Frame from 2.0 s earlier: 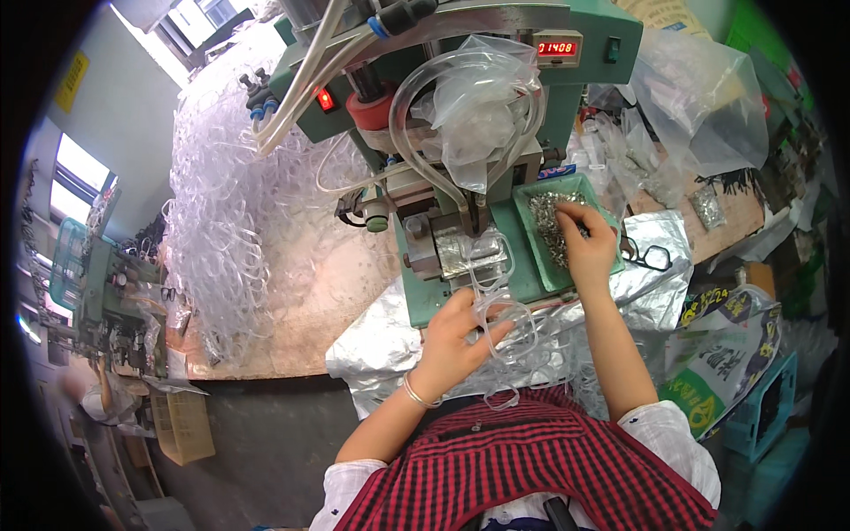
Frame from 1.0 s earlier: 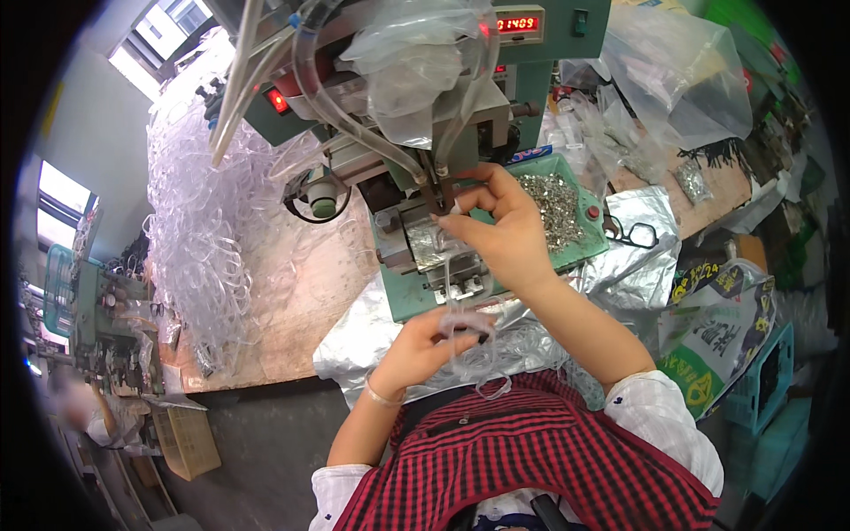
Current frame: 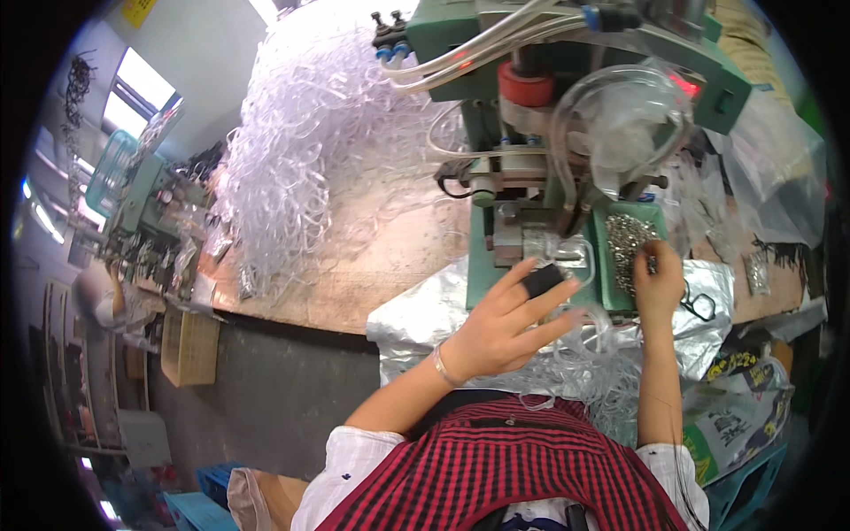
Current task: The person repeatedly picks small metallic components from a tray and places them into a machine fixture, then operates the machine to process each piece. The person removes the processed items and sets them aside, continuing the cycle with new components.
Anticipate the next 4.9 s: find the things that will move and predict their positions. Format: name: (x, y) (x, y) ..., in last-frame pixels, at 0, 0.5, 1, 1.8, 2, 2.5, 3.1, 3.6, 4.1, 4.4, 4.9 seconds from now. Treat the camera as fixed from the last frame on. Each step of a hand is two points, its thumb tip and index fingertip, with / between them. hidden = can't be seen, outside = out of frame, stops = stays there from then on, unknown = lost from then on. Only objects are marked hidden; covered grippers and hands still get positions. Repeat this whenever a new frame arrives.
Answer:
clear plastic eyeglass frame: (582, 292) (551, 301) (551, 301) hidden hidden hidden hidden hidden hidden hidden hidden
clear plastic eyeglass frame: hidden (337, 237) (432, 262) (562, 295) (560, 297) (563, 302) (563, 302) (563, 302) hidden hidden hidden
clear plastic eyeglass frame: hidden hidden hidden hidden hidden hidden hidden (413, 236) (548, 293) (566, 296) (561, 300)
left hand: (543, 325)/(576, 312) (333, 254)/(324, 252) (419, 240)/(427, 258) (556, 289)/(581, 316) (553, 278)/(578, 300) (398, 294)/(408, 285) (412, 255)/(412, 245) (400, 234)/(397, 226) (526, 304)/(541, 301) (540, 313)/(552, 312) (376, 257)/(366, 237)
right hand: (643, 252)/(647, 248) (635, 259)/(636, 250) (572, 230)/(573, 212) (622, 259)/(630, 244) (624, 260)/(630, 253) (643, 257)/(645, 252) (649, 278)/(649, 269) (562, 240)/(584, 193) (607, 253)/(612, 231) (626, 260)/(631, 254) (663, 256)/(662, 251)

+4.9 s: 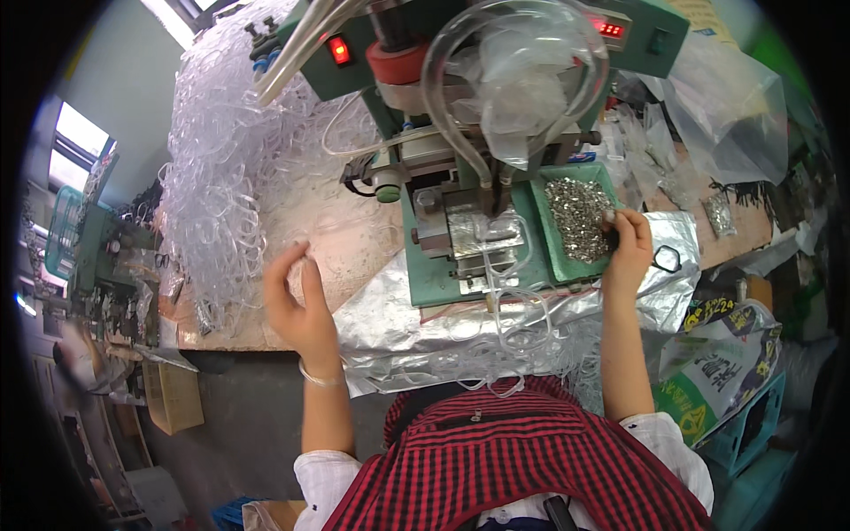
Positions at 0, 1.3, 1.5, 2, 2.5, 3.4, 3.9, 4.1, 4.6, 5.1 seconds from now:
clear plastic eyeglass frame: hidden (349, 167) (433, 259) (506, 275) (508, 281) (508, 281) hidden hidden hidden hidden
clear plastic eyeglass frame: hidden hidden hidden hidden hidden (345, 238) (357, 189) (502, 287) (506, 275) (505, 279)
left hand: (312, 265)/(298, 246) (332, 182)/(335, 159) (409, 262)/(436, 244) (488, 257)/(513, 274) (305, 257)/(303, 244) (346, 242)/(357, 239) (343, 214)/(356, 186) (487, 278)/(513, 295) (482, 276)/(502, 285) (319, 275)/(324, 263)
right hand: (618, 216)/(616, 212) (489, 212)/(501, 166) (521, 241)/(523, 198) (557, 228)/(558, 219) (579, 202)/(579, 193) (505, 211)/(512, 177) (498, 230)/(504, 179) (569, 223)/(574, 209) (551, 199)/(556, 193) (572, 202)/(576, 194)

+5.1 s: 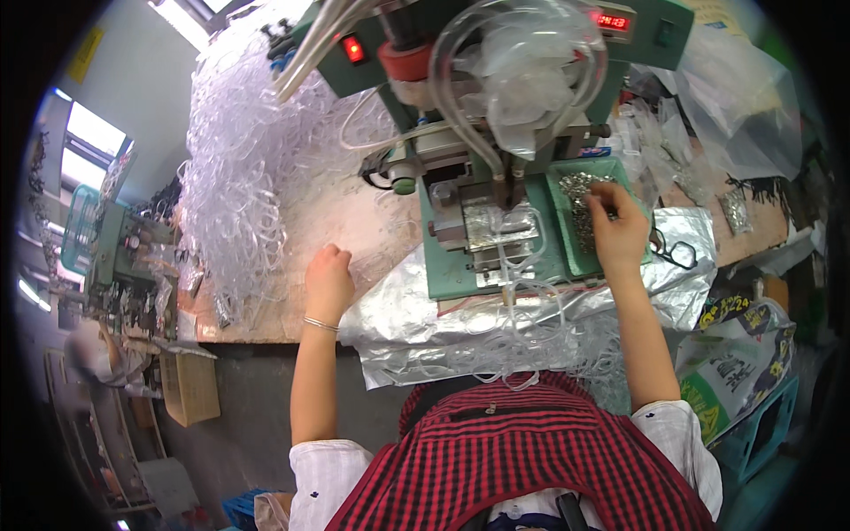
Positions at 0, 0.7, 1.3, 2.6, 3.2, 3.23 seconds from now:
clear plastic eyeglass frame: hidden (346, 228) (400, 213) (532, 273) stops
left hand: (342, 268)/(347, 256) (344, 226)/(345, 229) (365, 224)/(344, 207) (432, 272)/(427, 259) (379, 219)/(392, 205) (384, 229)/(396, 216)
right hand: (591, 198)/(595, 190) (544, 190)/(542, 179) (512, 209)/(518, 173) (643, 210)/(638, 208) (611, 217)/(610, 209) (612, 220)/(613, 212)

